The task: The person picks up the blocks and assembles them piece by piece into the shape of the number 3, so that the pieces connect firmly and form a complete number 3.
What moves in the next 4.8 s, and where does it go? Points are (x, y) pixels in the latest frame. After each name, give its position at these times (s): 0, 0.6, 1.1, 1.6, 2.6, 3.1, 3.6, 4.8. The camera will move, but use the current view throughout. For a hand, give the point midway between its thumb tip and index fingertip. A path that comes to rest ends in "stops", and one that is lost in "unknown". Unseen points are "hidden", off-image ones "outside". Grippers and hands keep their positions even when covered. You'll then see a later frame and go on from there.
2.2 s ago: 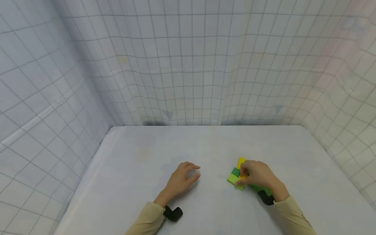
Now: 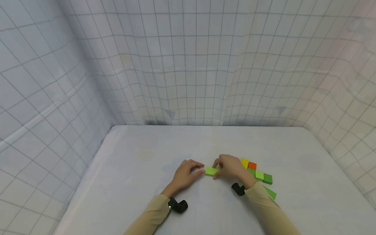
light green rectangular block: (212, 172) (206, 168) stops
dark green square block: hidden hidden hidden hidden (231, 170) (222, 169) (217, 169) (215, 169)
right hand: (207, 173) (201, 170) (205, 170) (209, 166) (226, 171) (217, 171) (210, 170) (207, 171)

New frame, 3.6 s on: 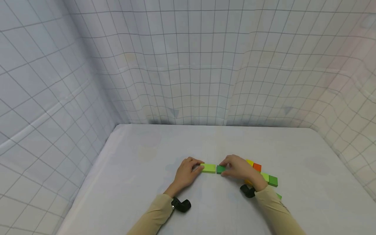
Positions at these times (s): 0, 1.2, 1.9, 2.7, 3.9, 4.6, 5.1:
right hand: (214, 170) (211, 171) (211, 172) (211, 172) (211, 170) (212, 170) (233, 166)

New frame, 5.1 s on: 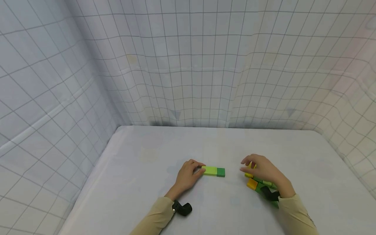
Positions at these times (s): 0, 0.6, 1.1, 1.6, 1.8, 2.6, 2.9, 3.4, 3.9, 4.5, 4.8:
orange-yellow square block: (252, 184) (252, 184) (250, 185) (244, 184) (241, 182) (238, 177) (238, 175) (236, 169) (232, 164) stops
right hand: (235, 169) (250, 188) (247, 188) (241, 186) (238, 184) (233, 178) (232, 175) (231, 169) (227, 164) (224, 163) (224, 163)

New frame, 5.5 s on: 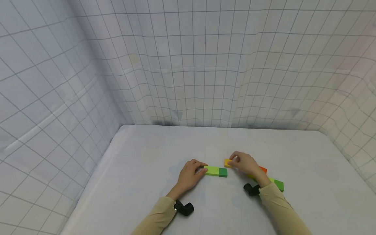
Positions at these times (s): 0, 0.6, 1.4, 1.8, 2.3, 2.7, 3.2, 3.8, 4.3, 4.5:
green square block: (261, 189) (261, 189) (261, 189) (261, 189) (261, 189) (261, 189) (261, 189) (261, 190) (251, 190) (248, 190)
right hand: (223, 162) (222, 163) (222, 163) (223, 162) (237, 155) (250, 165) (256, 186) (255, 190) (245, 191) (242, 190)

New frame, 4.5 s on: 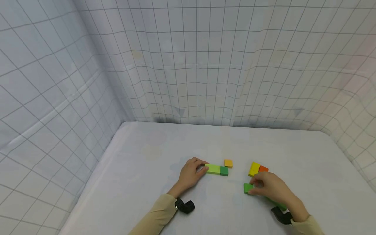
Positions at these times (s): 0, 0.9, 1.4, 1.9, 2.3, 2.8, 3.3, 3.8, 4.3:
green square block: (248, 189) (238, 184) (236, 184) (232, 181) (231, 180) stops
right hand: (243, 189) (233, 184) (233, 185) (230, 183) (228, 182) (227, 181) (226, 181) (227, 180) (247, 171)

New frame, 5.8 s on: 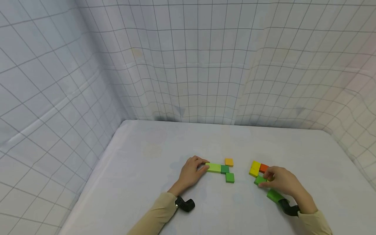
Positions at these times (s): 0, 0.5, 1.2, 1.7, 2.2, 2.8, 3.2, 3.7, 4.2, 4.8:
green square block: (260, 181) (252, 187) (247, 189) (239, 193) (233, 191) (232, 189) stops
right hand: (255, 183) (248, 189) (243, 189) (237, 192) (230, 191) (229, 190) unknown

